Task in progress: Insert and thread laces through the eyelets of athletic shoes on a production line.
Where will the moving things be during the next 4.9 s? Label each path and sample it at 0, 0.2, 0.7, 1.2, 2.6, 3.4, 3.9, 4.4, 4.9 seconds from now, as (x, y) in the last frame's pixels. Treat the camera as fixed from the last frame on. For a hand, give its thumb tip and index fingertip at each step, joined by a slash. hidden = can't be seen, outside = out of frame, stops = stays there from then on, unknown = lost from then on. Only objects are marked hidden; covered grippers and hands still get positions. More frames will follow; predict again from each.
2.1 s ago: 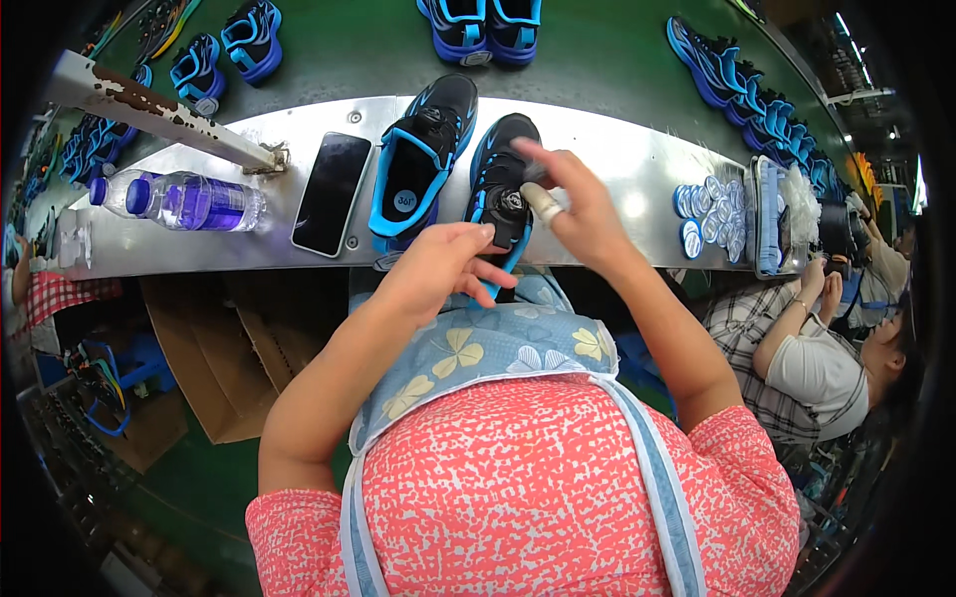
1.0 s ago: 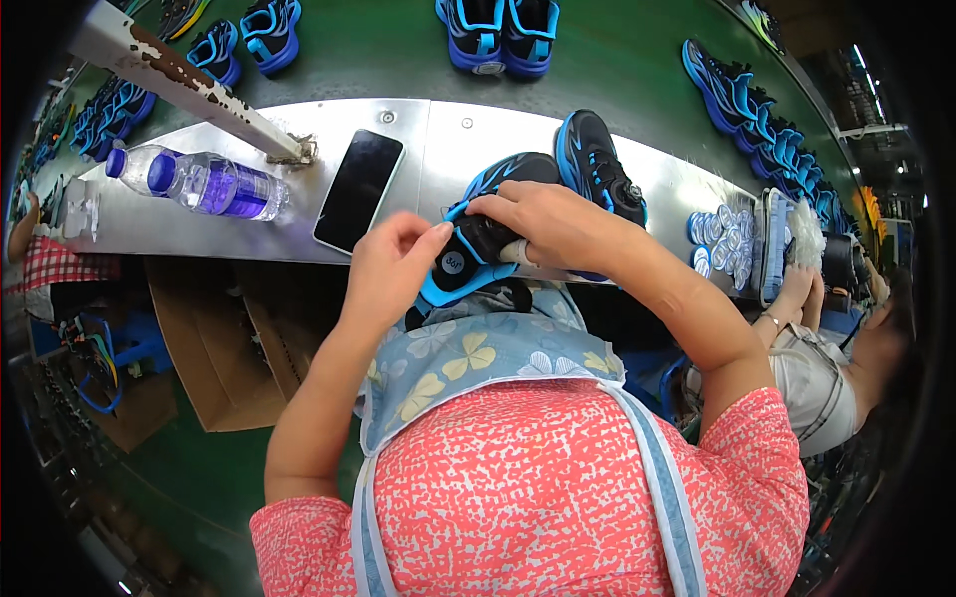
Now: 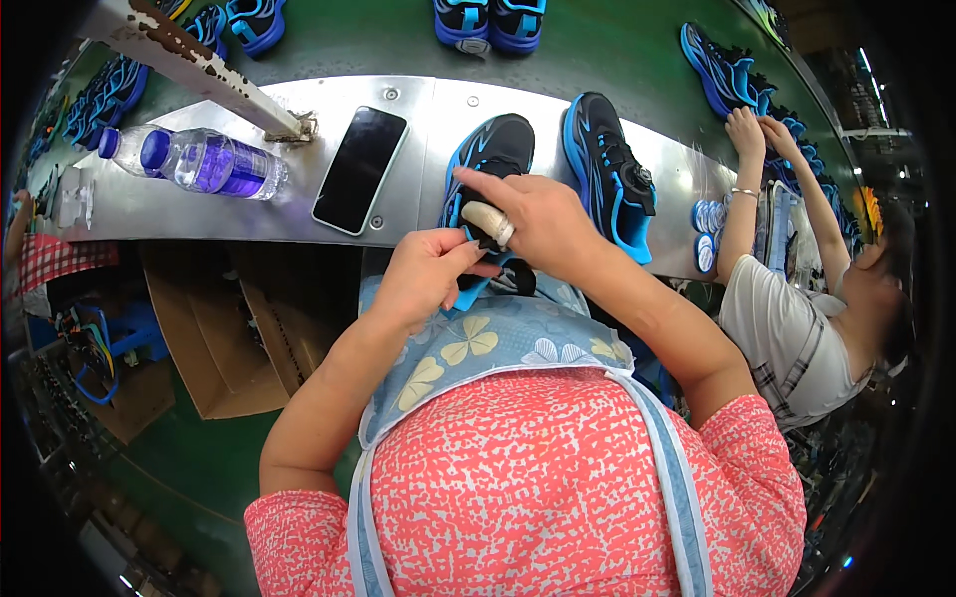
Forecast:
black and blue athletic shoe: (484, 197) (482, 194) (479, 194) (476, 194) (481, 188) (478, 199) (482, 211) (511, 163) outside
black and blue athletic shoe: (608, 173) (608, 173) (608, 173) (608, 173) (608, 173) (608, 173) (608, 173) (584, 175) (558, 8)
black and blue athletic shoe: (462, 21) (462, 21) (462, 21) (462, 21) (462, 21) (462, 21) (462, 21) (462, 21) outside
black and blue athletic shoe: (517, 22) (517, 22) (517, 22) (517, 22) (517, 22) (517, 22) (517, 22) (517, 22) outside
left hand: (480, 242)/(490, 255) (478, 242)/(488, 259) (477, 239)/(488, 256) (478, 239)/(489, 254) (499, 249)/(462, 163) (502, 241)/(467, 166) (502, 238)/(467, 168) (538, 261)/(571, 229) outside
right hand: (489, 223)/(462, 170) (481, 229)/(454, 182) (479, 230)/(447, 181) (485, 210)/(448, 164) (465, 218)/(460, 165) (477, 192)/(460, 162) (471, 151)/(454, 120) (604, 193)/(593, 172) (590, 240)/(578, 224)

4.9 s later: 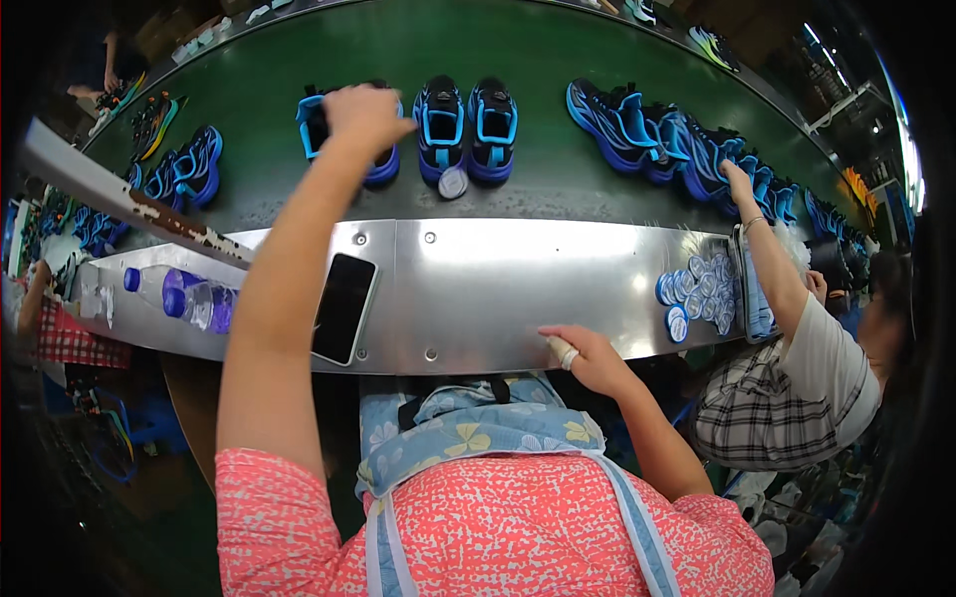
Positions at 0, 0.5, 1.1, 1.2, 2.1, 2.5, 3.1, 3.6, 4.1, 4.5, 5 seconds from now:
black and blue athletic shoe: (320, 127) (347, 213) (423, 307) stops
black and blue athletic shoe: (376, 142) (435, 229) (490, 356) (493, 353) (513, 365) (508, 360) (492, 362) (485, 362) (481, 362) (488, 360) (488, 349)
left hand: (408, 138)/(395, 114) (418, 312)/(398, 284) (467, 361)/(459, 354) (467, 351)/(458, 349) (497, 364)/(496, 370) (497, 363)/(499, 372) (493, 362)/(496, 371) (492, 360)/(497, 370) (490, 361)/(494, 372) (490, 364)/(495, 373) (478, 353)/(491, 367)
right hand: (553, 345)/(542, 331) (524, 352)/(510, 343) (522, 348)/(494, 302) (508, 348)/(478, 308) (515, 349)/(480, 308) (496, 347)/(470, 310) (492, 344)/(464, 303) (488, 343)/(460, 303) (487, 343)/(461, 305) (498, 349)/(488, 324) (487, 357)/(485, 332)

